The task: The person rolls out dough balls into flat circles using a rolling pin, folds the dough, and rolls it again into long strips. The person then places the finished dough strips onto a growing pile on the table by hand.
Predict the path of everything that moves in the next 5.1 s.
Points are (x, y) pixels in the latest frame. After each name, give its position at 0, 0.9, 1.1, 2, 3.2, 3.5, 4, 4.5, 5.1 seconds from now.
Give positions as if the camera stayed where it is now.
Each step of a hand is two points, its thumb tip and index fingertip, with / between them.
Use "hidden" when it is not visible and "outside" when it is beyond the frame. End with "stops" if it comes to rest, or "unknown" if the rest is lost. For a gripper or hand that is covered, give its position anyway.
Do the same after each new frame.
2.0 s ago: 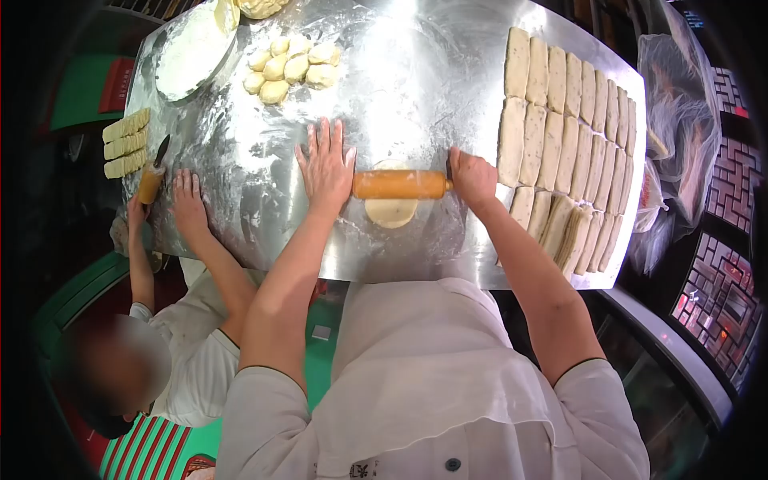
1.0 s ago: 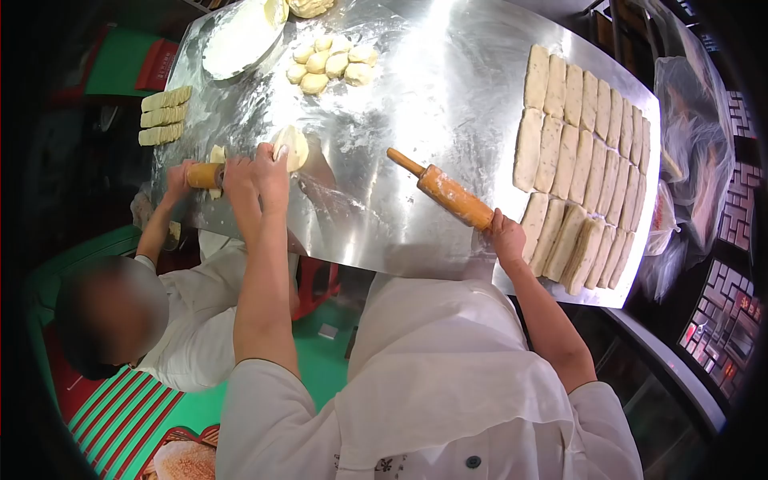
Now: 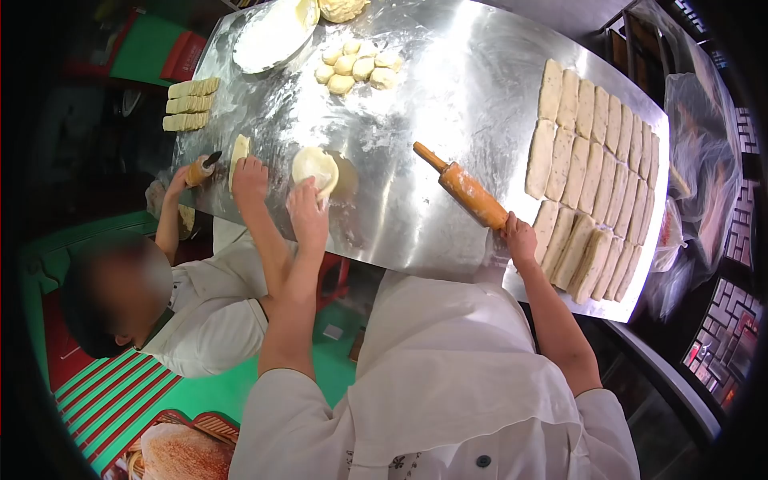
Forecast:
wooden rolling pin: (473, 197) (481, 191) (489, 191) (427, 158) (435, 198) (454, 207) (483, 183) (437, 220) (436, 237)
speckled dough piece: (316, 172) (394, 125) (416, 180) (418, 179) (416, 176) (322, 135) (399, 161) (428, 189) (428, 189)
left hand: (323, 198)/(318, 188) (385, 120)/(379, 116) (401, 159)/(399, 156) (381, 127)/(376, 135) (407, 157)/(399, 150) (300, 145)/(293, 149) (410, 191)/(403, 183) (396, 188)/(391, 194) (393, 218)/(387, 223)
right hand: (505, 224)/(508, 221) (509, 217)/(509, 226) (518, 218)/(511, 231) (473, 133)/(481, 146) (484, 194)/(490, 211) (501, 216)/(501, 238) (527, 207)/(516, 232) (482, 214)/(485, 229) (479, 231)/(485, 242)

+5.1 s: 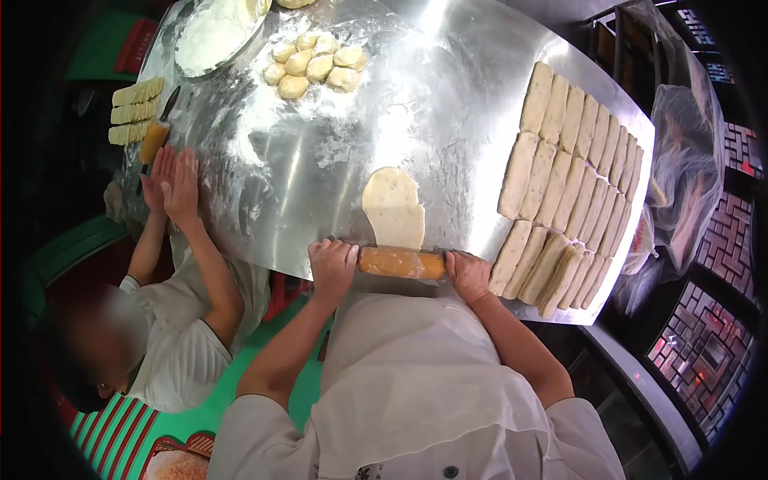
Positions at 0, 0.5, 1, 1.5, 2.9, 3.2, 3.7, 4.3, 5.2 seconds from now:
wooden rolling pin: (401, 263) (385, 189) (391, 205) (397, 196) (467, 195) (459, 198) stops
speckled dough piece: (395, 212) (395, 212) (395, 212) (395, 212) (396, 212) (403, 229) (398, 232) (403, 222) (410, 227)
left hand: (355, 245)/(348, 250) (330, 156)/(326, 165) (340, 187)/(334, 198) (345, 179)/(341, 184) (383, 154)/(378, 142) (393, 192)/(389, 187) (401, 270)/(400, 263) (389, 219)/(386, 212) (398, 226)/(400, 213)
right hand: (447, 254)/(453, 264) (439, 155)/(446, 173) (441, 175)/(448, 192) (441, 161)/(450, 175) (481, 228)/(473, 250) stops

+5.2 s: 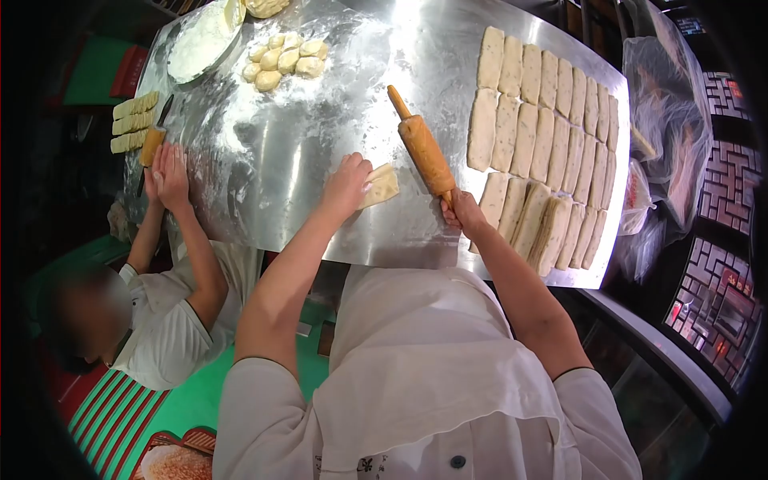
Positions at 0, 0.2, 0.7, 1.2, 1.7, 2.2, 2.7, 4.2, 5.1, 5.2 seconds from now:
wooden rolling pin: (426, 156) (426, 155) (424, 154) (424, 154) (424, 155) (424, 155) (411, 157) (375, 207) (374, 214) (379, 231)
speckled dough piece: (379, 186) (383, 194) (369, 199) (375, 196) (373, 202) (375, 207) (376, 204) (367, 191) stops
left hand: (368, 187)/(368, 173) (377, 206)/(376, 196) (408, 189)/(402, 160) (376, 195)/(360, 193) (365, 188)/(356, 173) (381, 186)/(378, 163) (379, 183)/(369, 154) (333, 200)/(328, 205) (333, 212)/(330, 216) (339, 231)/(335, 237)
right hand: (452, 183)/(446, 206) (452, 184)/(446, 207) (450, 182)/(447, 206) (451, 183)/(446, 207) (450, 183)/(447, 207) (451, 183)/(447, 208) (438, 187)/(451, 198) (420, 185)/(431, 199) (418, 189)/(429, 202) (422, 209)/(430, 217)

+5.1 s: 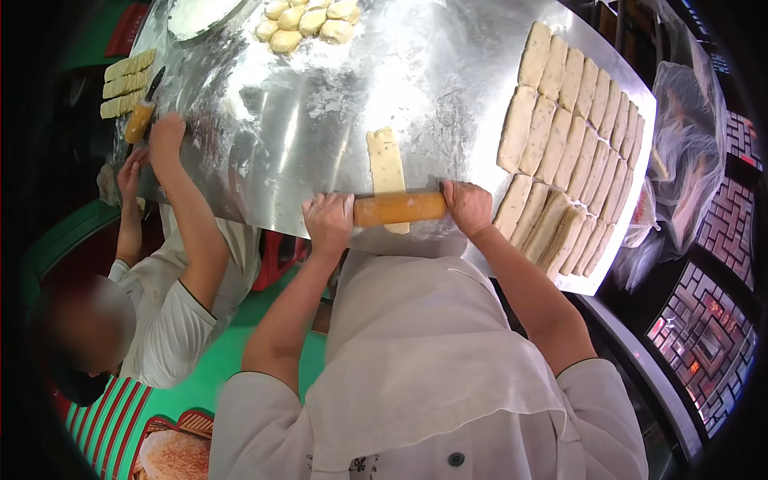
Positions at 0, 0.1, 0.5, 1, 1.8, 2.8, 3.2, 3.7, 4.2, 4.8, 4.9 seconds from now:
wooden rolling pin: (400, 209) (402, 226) (449, 148) (449, 151) (448, 150) (439, 135) (443, 138) stops
speckled dough piece: (388, 179) (388, 179) (388, 179) (388, 179) (388, 179) (391, 180) (401, 197) (522, 229) (547, 230) stops
left hand: (351, 198)/(346, 201) (355, 218)/(350, 224) (403, 230)/(397, 194) (406, 235)/(418, 207) (398, 161)/(398, 124) (384, 145)/(377, 128) (401, 178)/(394, 165) (548, 218)/(541, 200) (562, 207)/(561, 189) (555, 203)/(557, 188) (558, 205)/(562, 193)
right hand: (444, 183)/(453, 197) (445, 204)/(451, 212) (470, 183)/(461, 196) (475, 185)/(467, 207) (474, 183)/(464, 206) (466, 169)/(452, 191) (464, 198)/(474, 182) (511, 260)/(501, 251) (540, 259)/(532, 254) (530, 274)/(517, 275) (530, 274)/(517, 274)

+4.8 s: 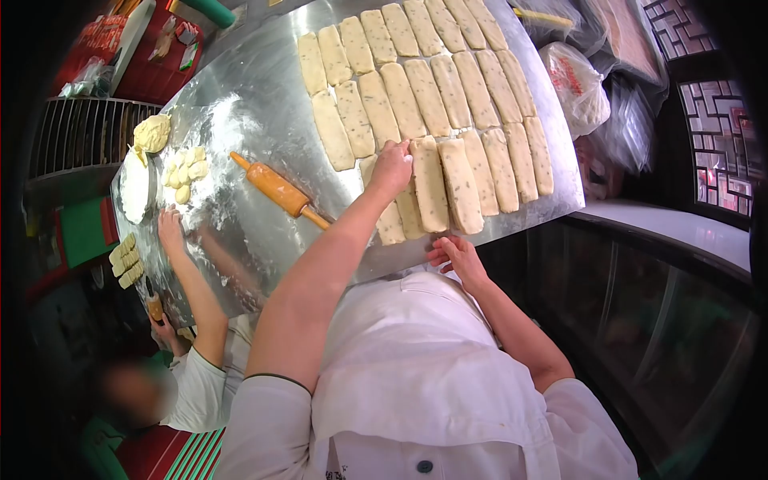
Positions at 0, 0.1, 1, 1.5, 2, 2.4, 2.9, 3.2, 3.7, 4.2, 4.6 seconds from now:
wooden rolling pin: (277, 190) (277, 190) (277, 190) (276, 189) (293, 170) (290, 163) stops
pale dough piece: (199, 170) (199, 170) (199, 170) (199, 170) (199, 170) (199, 170) (197, 174) (218, 209) (185, 213) (217, 235) (238, 232)
left hand: (410, 157)/(407, 141) (410, 156)/(413, 141) (407, 188)/(402, 176) (303, 256)/(301, 245) (264, 288)/(238, 284) (216, 206)/(197, 199) (200, 175)/(185, 176) (221, 214)/(208, 204) (187, 212)/(177, 209) (218, 235)/(207, 229) (239, 231)/(229, 221)
right hand: (442, 239)/(435, 247) (442, 239)/(434, 247) (444, 236)/(440, 244) (327, 233)/(336, 222) (317, 202)/(336, 205) (309, 200)/(329, 201) (310, 197)/(327, 203) (309, 197)/(326, 201) (307, 199)/(324, 204) (309, 199)/(325, 201) (305, 199)/(321, 198)

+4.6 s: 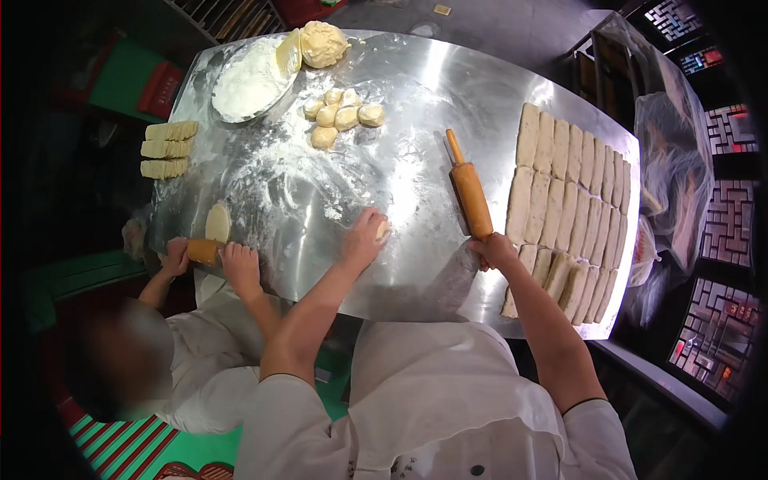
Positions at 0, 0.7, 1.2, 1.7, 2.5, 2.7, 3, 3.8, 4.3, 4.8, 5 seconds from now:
wooden rolling pin: (472, 200) (460, 221) (471, 226) (430, 249) (430, 274) (437, 275) (461, 244) (460, 233) (441, 282) (425, 278) (424, 235)
pale dough piece: (380, 229) (411, 277) (414, 271) (417, 265) (422, 249) (409, 244) (319, 190) (298, 196) (414, 256) stops
left hand: (388, 231)/(386, 215) (439, 274)/(436, 253) (448, 257)/(441, 224) (395, 215)/(388, 186) (423, 242)/(419, 221) (404, 238)/(395, 227) (322, 189)/(314, 186) (318, 215)/(310, 211) (393, 269)/(389, 247) (382, 267)/(380, 241) (379, 210)/(375, 185)
right hand: (470, 246)/(479, 251) (470, 262)/(481, 261) (482, 254)/(498, 241) (468, 242)/(472, 238) (466, 271)/(469, 276) (475, 271)/(479, 283) (487, 267)/(485, 280) (476, 272)/(481, 264) (478, 279)/(481, 290) (460, 272)/(466, 282) (466, 214)/(471, 226)

